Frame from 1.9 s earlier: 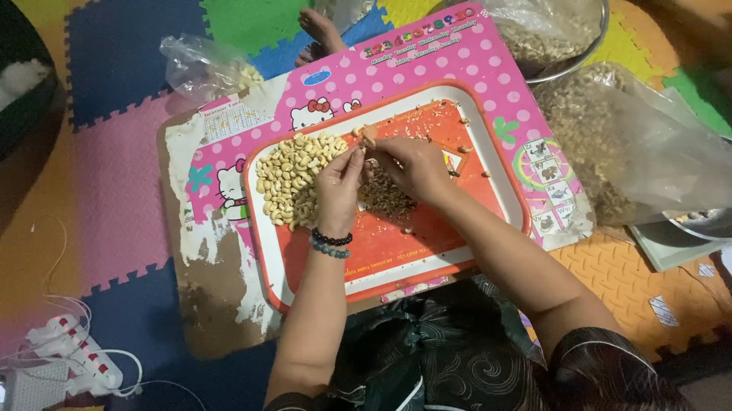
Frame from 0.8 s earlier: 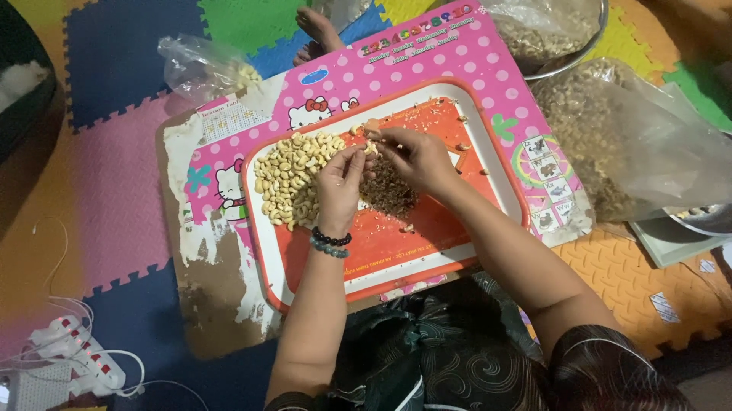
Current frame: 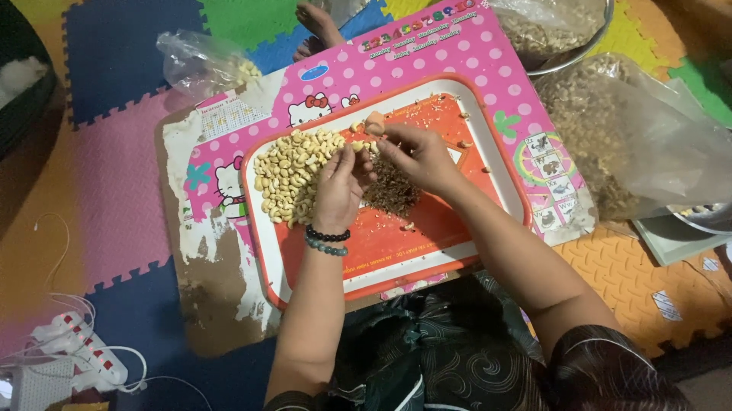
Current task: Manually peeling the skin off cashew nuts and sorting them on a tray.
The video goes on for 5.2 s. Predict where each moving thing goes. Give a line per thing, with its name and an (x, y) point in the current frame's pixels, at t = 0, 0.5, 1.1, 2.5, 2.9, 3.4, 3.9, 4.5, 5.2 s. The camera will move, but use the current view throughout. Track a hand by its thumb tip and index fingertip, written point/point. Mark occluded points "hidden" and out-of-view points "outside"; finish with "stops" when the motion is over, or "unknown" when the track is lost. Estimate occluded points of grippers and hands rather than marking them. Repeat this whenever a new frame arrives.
cashew nut: (358, 146) (364, 147) (366, 145) (394, 148) (373, 145) stops
left hand: (346, 145)/(363, 151) (353, 146)/(367, 153) (355, 146)/(369, 153) (387, 161)/(387, 151) (371, 149)/(371, 140) (372, 149)/(373, 139) (375, 151)/(375, 136) (371, 154)/(371, 151) (369, 154)/(368, 143)
right hand: (376, 143)/(371, 132) (374, 144)/(369, 135) (374, 144)/(371, 135) (395, 163)/(385, 124) (368, 152)/(370, 102) (374, 146)/(379, 101) (371, 146)/(393, 85) (371, 148)/(385, 89) (375, 148)/(378, 102)

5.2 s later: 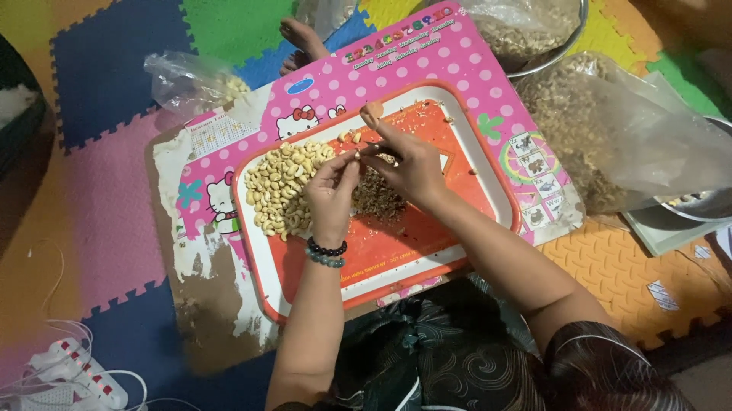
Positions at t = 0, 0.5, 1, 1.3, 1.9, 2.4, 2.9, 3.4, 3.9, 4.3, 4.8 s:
cashew nut: hidden hidden hidden hidden hidden hidden hidden (374, 152) (344, 154) stops
left hand: (355, 163)/(353, 152) (354, 161)/(356, 153) (357, 162)/(359, 155) (353, 162)/(356, 154) (358, 164)/(359, 150) (356, 164)/(353, 164) (354, 167)/(347, 155) (373, 164)/(372, 152) (339, 159)/(341, 150) stops
right hand: (360, 157)/(359, 112) (356, 164)/(365, 112) (357, 158)/(365, 105) (364, 157)/(375, 107) (360, 153)/(369, 102) (372, 156)/(380, 106) (462, 118)/(454, 79) (389, 156)/(382, 111) (373, 146)/(363, 128) (360, 168)/(350, 152) (360, 166)/(349, 156)

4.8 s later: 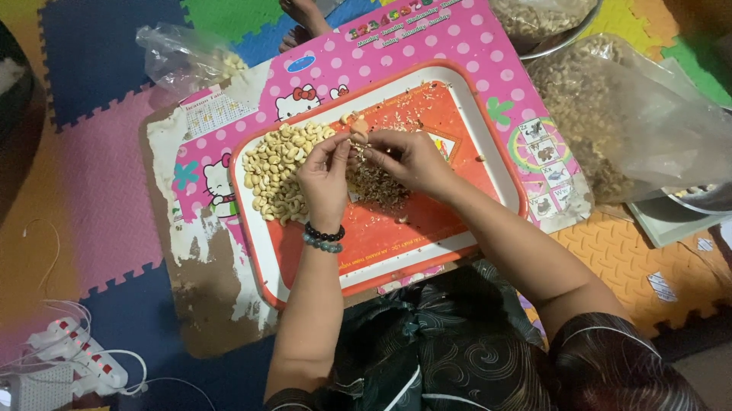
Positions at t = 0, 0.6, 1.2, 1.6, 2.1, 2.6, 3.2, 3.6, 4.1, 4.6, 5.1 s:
cashew nut: (352, 138) (353, 140) (354, 140) (356, 140) (322, 133) hidden hidden hidden hidden hidden hidden
cashew nut: hidden hidden hidden hidden hidden (415, 148) (364, 138) (361, 141) (366, 146) stops
left hand: (344, 143)/(346, 136) (347, 143)/(351, 138) (352, 144)/(351, 130) (348, 141)/(355, 136) (321, 138)/(319, 128) (383, 157)/(384, 139) (356, 146)/(359, 132) (355, 144)/(356, 133) (363, 148)/(365, 142) (357, 143)/(358, 137) (364, 146)/(365, 144)
right hand: (365, 149)/(353, 139) (373, 151)/(361, 143) (369, 144)/(361, 131) (374, 147)/(363, 133) (475, 154)/(468, 120) (412, 155)/(419, 107) (387, 133)/(378, 120) (369, 148)/(364, 133) (376, 148)/(372, 145) (367, 148)/(362, 135) (374, 146)/(375, 144)

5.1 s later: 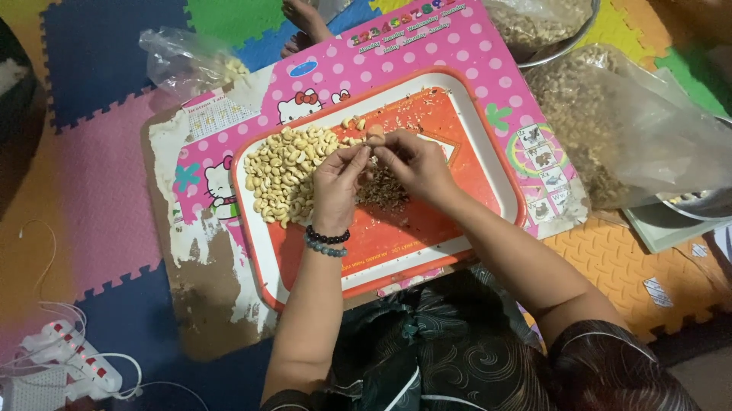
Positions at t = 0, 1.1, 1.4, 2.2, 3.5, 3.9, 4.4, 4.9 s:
cashew nut: (369, 146) (365, 147) (364, 146) (348, 140) hidden hidden hidden hidden
cashew nut: hidden hidden hidden hidden hidden hidden (398, 149) (366, 143)
left hand: (365, 150)/(366, 148) (361, 146)/(366, 147) (360, 147)/(366, 150) (343, 146)/(347, 139) (381, 159)/(383, 156) (339, 150)/(329, 132) (390, 163)/(391, 143) (358, 149)/(364, 140)
right hand: (375, 150)/(376, 148) (368, 151)/(363, 137) (369, 155)/(366, 147) (433, 120)/(431, 96) (403, 147)/(394, 149) (446, 153)/(444, 127) (400, 157)/(407, 111) (378, 148)/(373, 132)

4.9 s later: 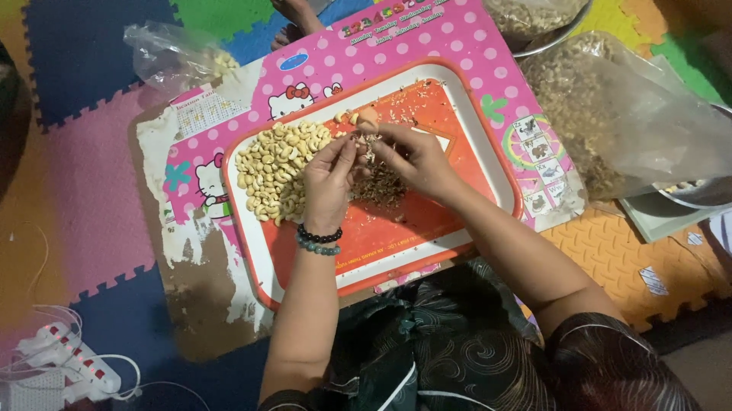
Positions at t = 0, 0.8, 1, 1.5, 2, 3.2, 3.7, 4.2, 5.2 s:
left hand: (350, 144)/(356, 134) (358, 149)/(367, 147) (360, 149)/(369, 144) (357, 148)/(361, 143) (361, 148)/(371, 150) (355, 145)/(360, 135) (357, 145)/(352, 133) (365, 147)/(357, 138) (351, 144)/(355, 139)
right hand: (371, 143)/(365, 126) (375, 150)/(374, 144) (368, 143)/(365, 142) (370, 153)/(369, 145) (367, 146)/(371, 149) (374, 133)/(367, 124) (366, 143)/(361, 130) stops

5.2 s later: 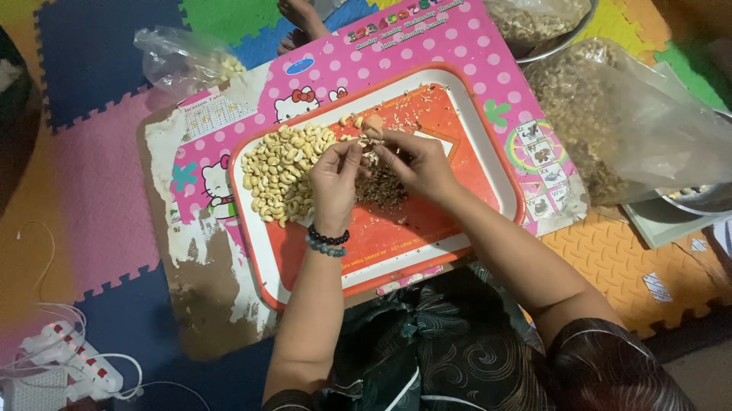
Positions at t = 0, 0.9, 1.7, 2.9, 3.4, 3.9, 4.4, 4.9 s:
cashew nut: (364, 143) (357, 142) (358, 143) (367, 148) (371, 146) (342, 144) hidden hidden
cashew nut: hidden hidden hidden hidden hidden hidden (392, 154) (346, 140)
left hand: (356, 145)/(360, 141) (348, 144)/(354, 143) (349, 143)/(353, 143) (358, 145)/(362, 150) (365, 146)/(363, 148) (337, 145)/(333, 143) (390, 158)/(390, 152) (342, 139)/(342, 130)
right hand: (373, 145)/(367, 134) (378, 154)/(367, 144) (380, 157)/(369, 144) (377, 150)/(375, 146) (376, 147)/(374, 143) (432, 173)/(424, 139) (386, 160)/(386, 119) (362, 156)/(354, 136)

